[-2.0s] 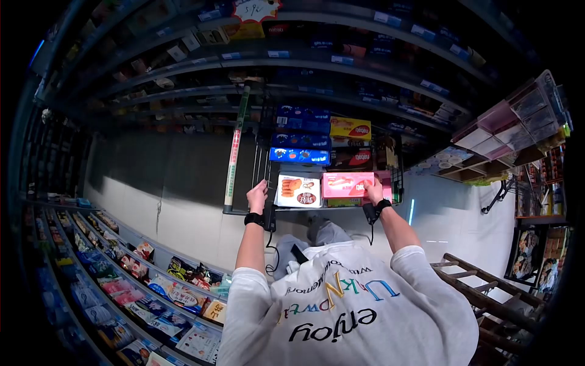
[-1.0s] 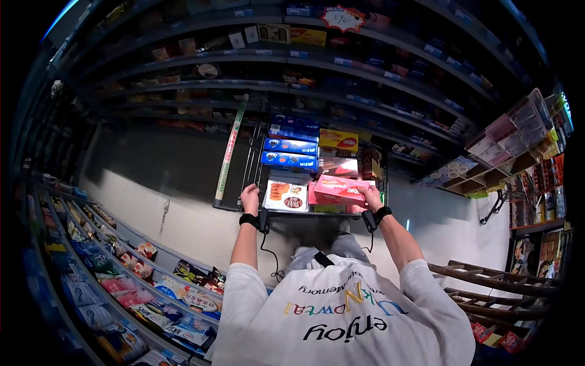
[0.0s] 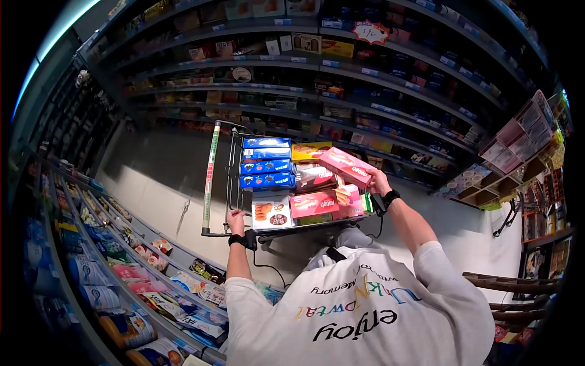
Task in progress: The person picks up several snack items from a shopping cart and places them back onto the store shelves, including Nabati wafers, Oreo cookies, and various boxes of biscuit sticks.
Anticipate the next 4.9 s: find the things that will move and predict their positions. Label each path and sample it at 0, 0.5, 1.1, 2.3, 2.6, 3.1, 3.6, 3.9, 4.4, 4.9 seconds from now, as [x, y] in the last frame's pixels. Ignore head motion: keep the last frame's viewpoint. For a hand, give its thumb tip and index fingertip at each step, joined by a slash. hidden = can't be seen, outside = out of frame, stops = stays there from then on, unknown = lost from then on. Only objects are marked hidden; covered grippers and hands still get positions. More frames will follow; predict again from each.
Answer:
pink Nabati wafer box: [347, 167] [337, 153] [322, 153] [338, 125] [345, 111] [345, 15] outside outside outside hidden
wire shopping cart: [288, 185] [270, 189] [230, 201] stops
left hand: [242, 211]/[239, 209] [236, 217]/[236, 216] [302, 158]/[298, 153] [311, 114]/[317, 120] [317, 104]/[318, 108] [321, 16]/[316, 4] outside outside outside [293, 125]/[292, 124]
right hand: [368, 166]/[363, 169] [334, 169]/[332, 166] [339, 143]/[332, 148] [365, 119]/[359, 120] [369, 108]/[365, 106] [370, 24]/[371, 17] outside outside outside [316, 101]/[313, 98]

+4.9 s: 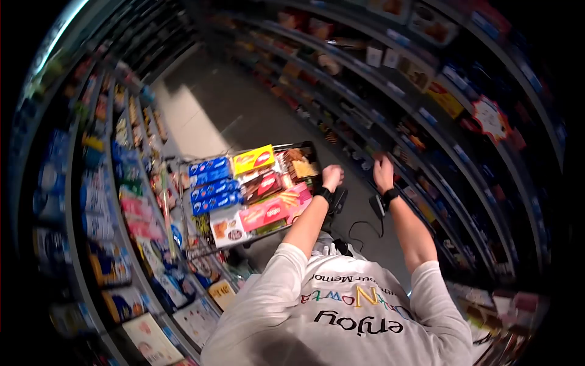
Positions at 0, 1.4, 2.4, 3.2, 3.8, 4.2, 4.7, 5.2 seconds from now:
pink Nabati wafer box: [263, 213] [255, 211] [361, 204] [342, 217] [349, 219] [350, 222] [350, 223] [348, 216]
left hand: [339, 167]/[341, 164] [272, 221]/[264, 198] [346, 183]/[345, 194] [308, 194]/[315, 192] [315, 196]/[324, 194] [318, 198]/[326, 196] [318, 200]/[327, 198] [316, 196]/[324, 194]
right hand: [378, 158]/[377, 151] [343, 191]/[343, 191] [373, 205]/[373, 196] [373, 203]/[359, 205] [378, 206]/[364, 208] [380, 210]/[366, 212] [380, 211]/[366, 214] [377, 204]/[362, 207]

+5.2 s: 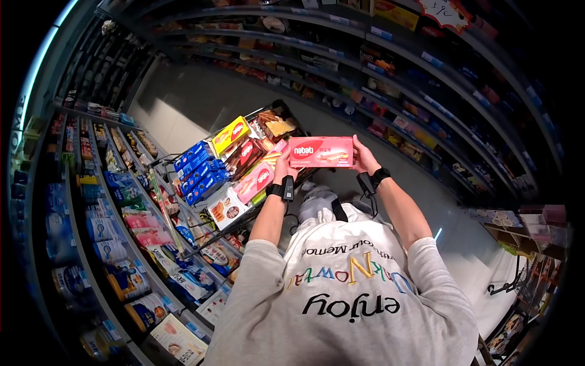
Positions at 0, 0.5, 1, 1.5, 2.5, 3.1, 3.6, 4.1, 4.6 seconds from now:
pink Nabati wafer box: [321, 152] [318, 36] hidden hidden hidden hidden hidden hidden hidden
pink Nabati wafer box: [254, 182] [254, 182] [254, 182] [254, 182] [254, 182] [217, 177] [215, 169] [224, 134] [301, 95]
left hand: [288, 145]/[296, 141] [294, 43]/[286, 33] unknown
right hand: [354, 134]/[341, 142] [347, 38]/[348, 25] unknown

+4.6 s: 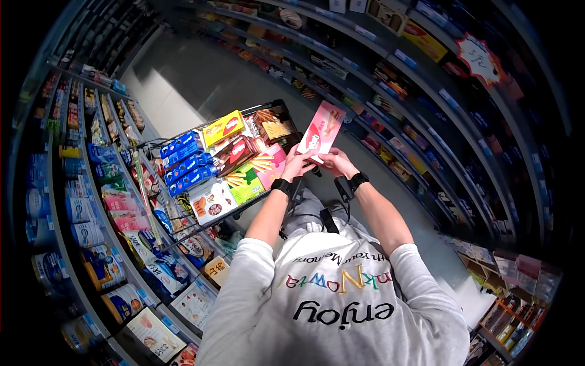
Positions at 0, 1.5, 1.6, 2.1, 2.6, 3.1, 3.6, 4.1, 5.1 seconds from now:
pink Nabati wafer box: [321, 132] [294, 123] [291, 124] [288, 129] [303, 53] hidden hidden hidden hidden
left hand: [311, 149]/[305, 141] [256, 124]/[264, 121] [253, 126]/[262, 122] [250, 132]/[258, 128] [269, 58]/[265, 51] unknown
right hand: [321, 153]/[320, 151] [333, 107]/[322, 109] [330, 108]/[319, 109] [328, 111]/[317, 113] [335, 54]/[339, 43] unknown

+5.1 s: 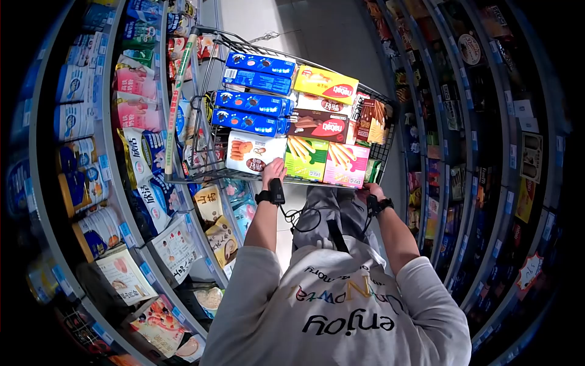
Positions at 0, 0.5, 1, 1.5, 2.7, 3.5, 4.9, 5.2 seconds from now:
blue Oreo cookie box: [249, 123] [249, 123] [266, 151] [322, 181] [383, 257] [391, 256] [480, 281] [480, 317]
wire shopping cart: [283, 124] [289, 126] [295, 140] [307, 158] [322, 162] stops
left hand: [273, 159]/[278, 156] [293, 163]/[299, 162] [271, 164]/[276, 159] [307, 185]/[311, 180] [362, 279]/[364, 270] [364, 289]/[369, 270] [477, 279]/[484, 269] [484, 303]/[492, 298]
right hand: [365, 182]/[359, 181] [386, 171]/[384, 169] [294, 154]/[286, 135] [344, 209]/[350, 192] [418, 279]/[419, 262] [432, 273]/[425, 272] [478, 297]/[489, 291] [476, 323]/[481, 321]

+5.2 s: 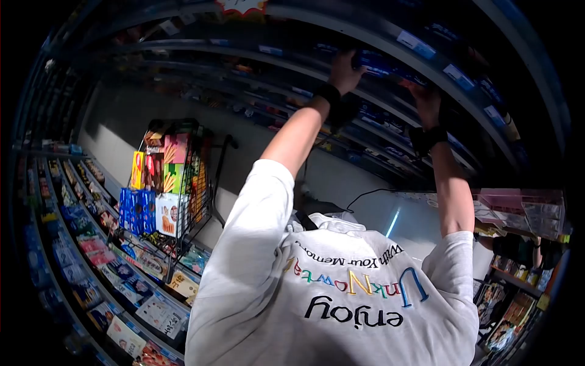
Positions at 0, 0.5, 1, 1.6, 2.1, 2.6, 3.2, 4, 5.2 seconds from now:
blue Oreo cookie box: [137, 211] [137, 211] [137, 211] [137, 211] [137, 211] [154, 228] [175, 214] [248, 202] [266, 195]
wire shopping cart: [167, 194] [167, 194] [167, 194] [158, 202] [160, 207] [167, 222] [176, 233] [197, 257] [197, 257]
left hand: [362, 65]/[356, 48] [388, 86]/[387, 77] [207, 181]/[205, 177] [170, 227]/[170, 225] [169, 232]/[172, 230] [181, 251]/[183, 247] [194, 260]/[198, 256] [244, 246]/[239, 238] [255, 236]/[252, 228]
right hand: [410, 82]/[422, 72] [425, 104]/[435, 97] [249, 143]/[248, 140] [165, 197]/[165, 193] [177, 201]/[180, 202] [146, 219]/[133, 217] [173, 233]/[178, 227] [246, 207]/[247, 202] [274, 164]/[267, 173]

